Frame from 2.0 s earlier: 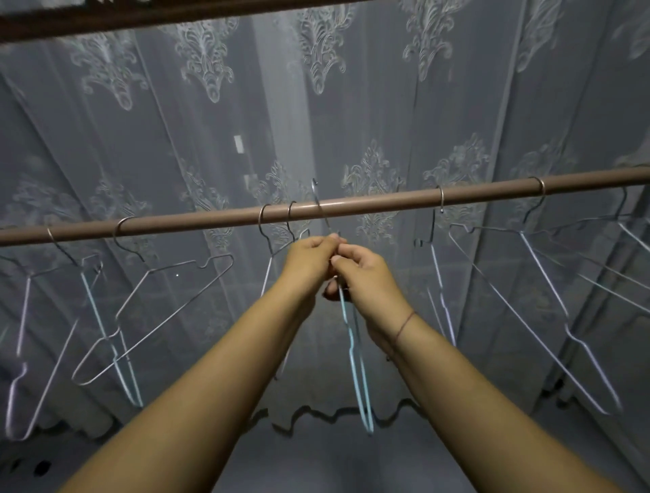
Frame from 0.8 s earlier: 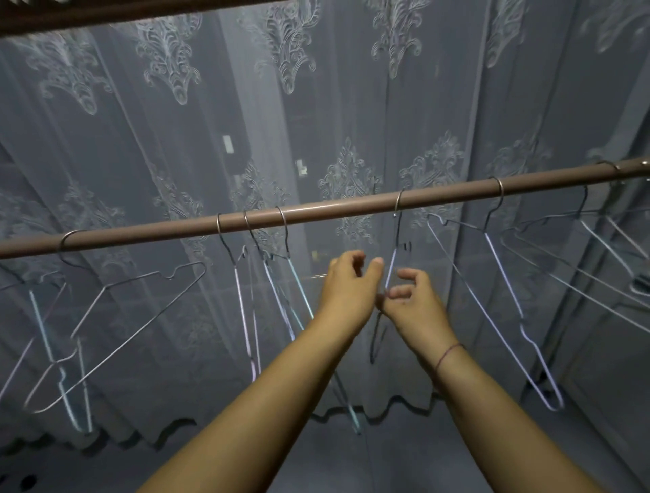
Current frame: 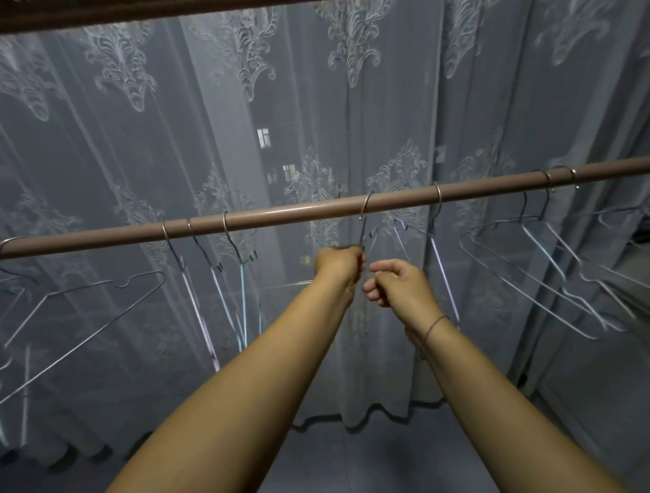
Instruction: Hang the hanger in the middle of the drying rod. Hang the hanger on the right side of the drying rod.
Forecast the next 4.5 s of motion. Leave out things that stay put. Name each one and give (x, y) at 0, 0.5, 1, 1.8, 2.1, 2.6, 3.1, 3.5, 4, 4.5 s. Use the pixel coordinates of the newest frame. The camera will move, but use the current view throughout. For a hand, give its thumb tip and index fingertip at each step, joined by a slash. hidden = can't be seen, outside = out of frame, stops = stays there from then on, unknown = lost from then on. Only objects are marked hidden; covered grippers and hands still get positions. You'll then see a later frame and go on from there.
lavender-blue wire hanger: (352, 283) (342, 286) (327, 269) (353, 335) (414, 326) (406, 314) (371, 305) (403, 293) stops
pale mint wire hanger: (533, 274) (533, 274) (533, 274) (533, 274) (533, 274) (533, 274) (533, 274) (533, 274) (562, 276) (533, 269)
left hand: (363, 252)/(367, 256) (358, 245)/(365, 252) (342, 237)/(347, 241) (341, 290)/(346, 296) (365, 276)/(374, 290) (396, 266)/(400, 272) (402, 253)/(394, 245) (539, 236)/(540, 231) (557, 237)/(573, 240) (524, 220)/(525, 215)
right hand: (378, 274)/(368, 267) (382, 272)/(376, 261) (373, 269)/(370, 252) (380, 320)/(371, 329) (412, 317)/(394, 321) (397, 278)/(384, 286) (499, 281)/(485, 269) (555, 271)/(550, 248) (566, 276)/(560, 251) (552, 252)/(540, 239)

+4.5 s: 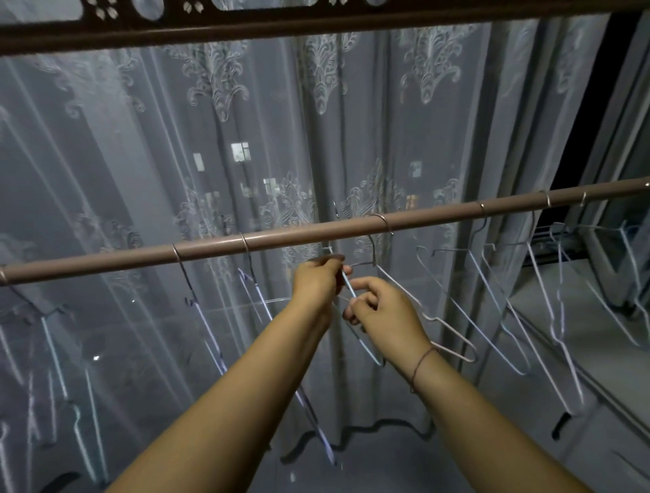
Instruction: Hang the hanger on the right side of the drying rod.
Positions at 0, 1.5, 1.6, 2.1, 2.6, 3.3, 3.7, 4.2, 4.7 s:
pale mint wire hanger: (352, 310) (370, 328) (366, 321) (323, 346) (265, 336) stops
pinkish-white wire hanger: (411, 310) (411, 310) (411, 310) (411, 310) (411, 310) (372, 327) (386, 358) (414, 322) (386, 330)
left hand: (337, 262)/(345, 256) (364, 309)/(371, 315) (360, 295)/(365, 301) (305, 289)/(311, 296) (355, 268)/(352, 266) (366, 278)/(374, 273) (382, 329)/(393, 333) (379, 291)/(384, 296) (364, 264)/(372, 268)
right hand: (353, 297)/(342, 283) (382, 324)/(365, 324) (375, 316)/(356, 314) (314, 314)/(295, 302) (398, 293)/(401, 274) (388, 280)/(380, 301) (407, 334)/(396, 315) (424, 339)/(415, 344) (372, 274)/(355, 282)

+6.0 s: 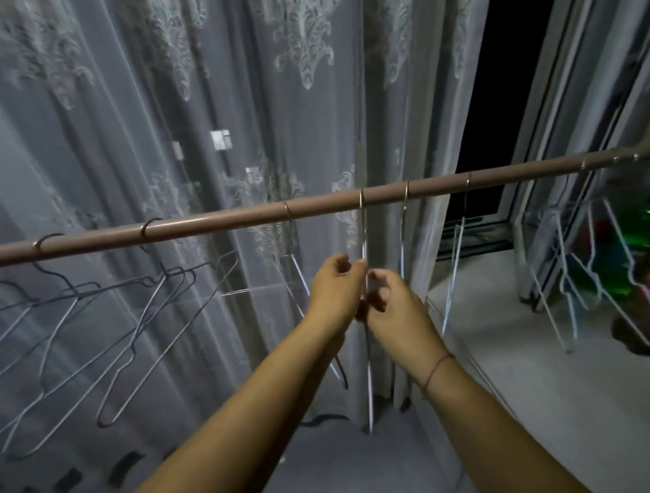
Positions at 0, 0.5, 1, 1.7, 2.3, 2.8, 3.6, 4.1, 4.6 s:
pink wire hanger: (367, 325) (367, 315) (325, 354) (356, 384) (406, 379) (373, 351) (335, 304) stops
lavender wire hanger: (403, 269) (403, 269) (403, 269) (403, 269) (403, 269) (403, 269) (393, 287) (417, 271) (416, 315)
left hand: (361, 255)/(347, 249) (354, 236)/(361, 238) (337, 305)/(348, 302) (334, 348)/(333, 345) (392, 301)/(402, 302) (343, 248)/(354, 248) (341, 268)/(318, 248) (397, 243)/(407, 251) (399, 269)/(402, 273)
right hand: (355, 297)/(365, 265) (355, 258)/(343, 259) (359, 294)/(349, 283) (376, 351)/(370, 360) (389, 312)/(375, 307) (341, 259)/(326, 261) (414, 271)/(415, 265) (415, 252)/(405, 260) (416, 290)/(407, 303)

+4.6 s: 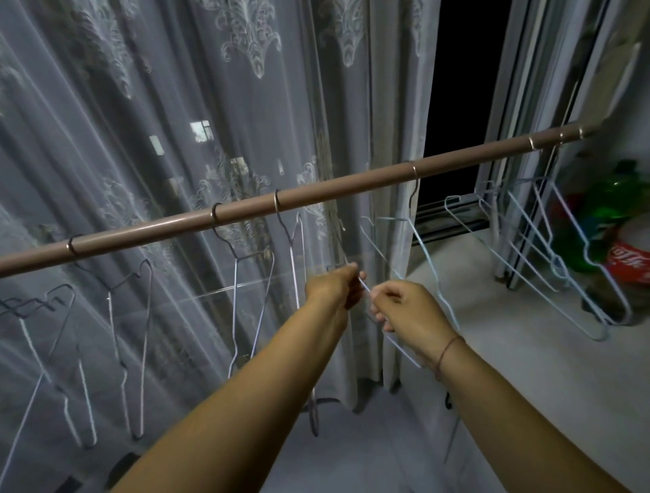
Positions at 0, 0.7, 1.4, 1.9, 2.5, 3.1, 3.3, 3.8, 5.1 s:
lavender wire hanger: (376, 310) (382, 346) (382, 270) (376, 296) (353, 284) stops
light blue wire hanger: (411, 259) (411, 259) (411, 259) (417, 258) (400, 237) (445, 292) (470, 273) (504, 291) (446, 248)
teal wire hanger: (528, 259) (528, 259) (528, 259) (528, 259) (528, 259) (528, 259) (528, 259) (528, 259) (483, 252)
left hand: (358, 264)/(360, 269) (370, 311)/(373, 310) (376, 223)/(382, 235) (359, 243)/(365, 252) (368, 238)/(342, 212) (449, 254)/(459, 267) (469, 250)/(477, 269) (453, 231)/(472, 236) (477, 230)/(492, 237)
right hand: (371, 286)/(364, 300) (402, 317)/(392, 326) (384, 243)/(366, 235) (435, 236)/(429, 220) (425, 227)/(414, 231) (462, 286)/(450, 289) (480, 283)/(471, 286) (476, 264)/(457, 254) (493, 225)/(488, 228)

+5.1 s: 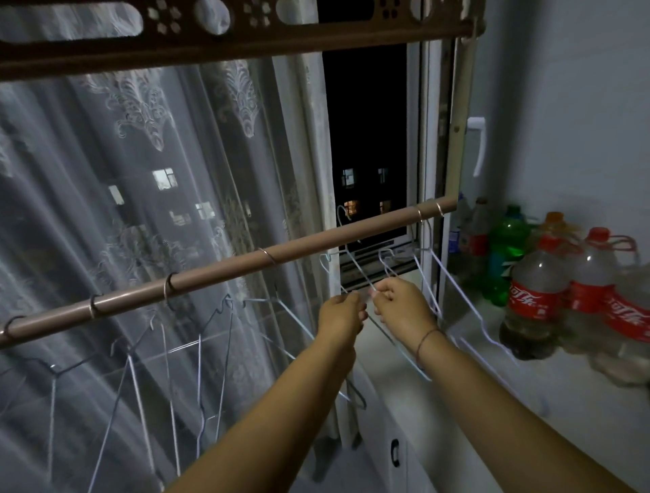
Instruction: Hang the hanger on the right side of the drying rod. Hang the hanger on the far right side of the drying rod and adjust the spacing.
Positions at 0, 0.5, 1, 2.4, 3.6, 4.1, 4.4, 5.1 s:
teal wire hanger: (376, 310) (376, 338) (392, 389) (409, 362) (367, 355) (357, 361) (344, 292) (344, 292)
pale lavender wire hanger: (421, 280) (421, 280) (421, 280) (421, 280) (417, 284) (407, 282) (400, 293) (468, 362)
left hand: (356, 294)/(368, 301) (361, 290)/(367, 298) (372, 331)/(373, 339) (385, 280)/(394, 300) (344, 277)/(360, 283) (337, 282)/(356, 293) (333, 276)/(332, 283) (454, 326)/(458, 334)
right hand: (371, 287)/(366, 291) (381, 328)/(373, 335) (397, 361)/(386, 364) (386, 300)/(366, 301) (433, 277)/(438, 266) (427, 275)/(417, 285) (414, 281)/(409, 295) (484, 376)/(472, 388)

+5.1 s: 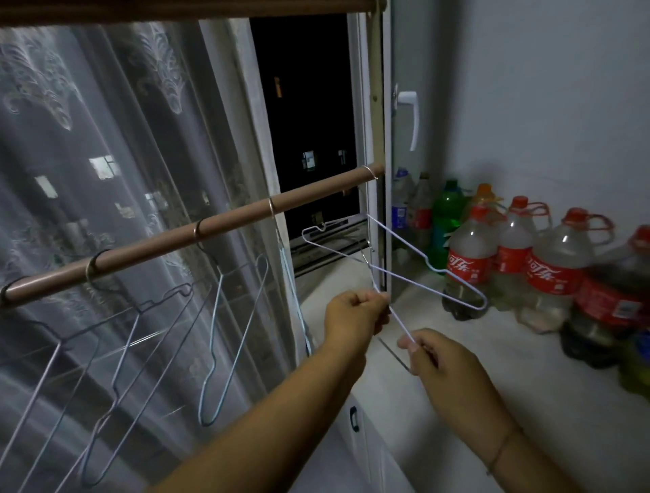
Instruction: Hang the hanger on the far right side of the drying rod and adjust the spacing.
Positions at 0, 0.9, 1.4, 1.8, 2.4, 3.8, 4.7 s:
pale lavender wire hanger: (396, 325) (407, 341) (352, 266) (349, 276) (348, 288) (326, 284) (326, 284)
purple wire hanger: (396, 259) (396, 259) (396, 259) (396, 259) (380, 247) (429, 329) (450, 273)
left hand: (384, 293)/(389, 301) (382, 293)/(375, 293) (340, 229)/(349, 235) (328, 233)/(336, 239) (329, 239)/(338, 248) (437, 297)/(449, 301) (450, 258)/(458, 270)
right hand: (408, 336)/(398, 349) (430, 331)/(420, 340) (348, 242)/(330, 236) (355, 231)/(343, 225) (369, 230)/(363, 237) (483, 275)/(476, 254) (457, 265)/(442, 270)

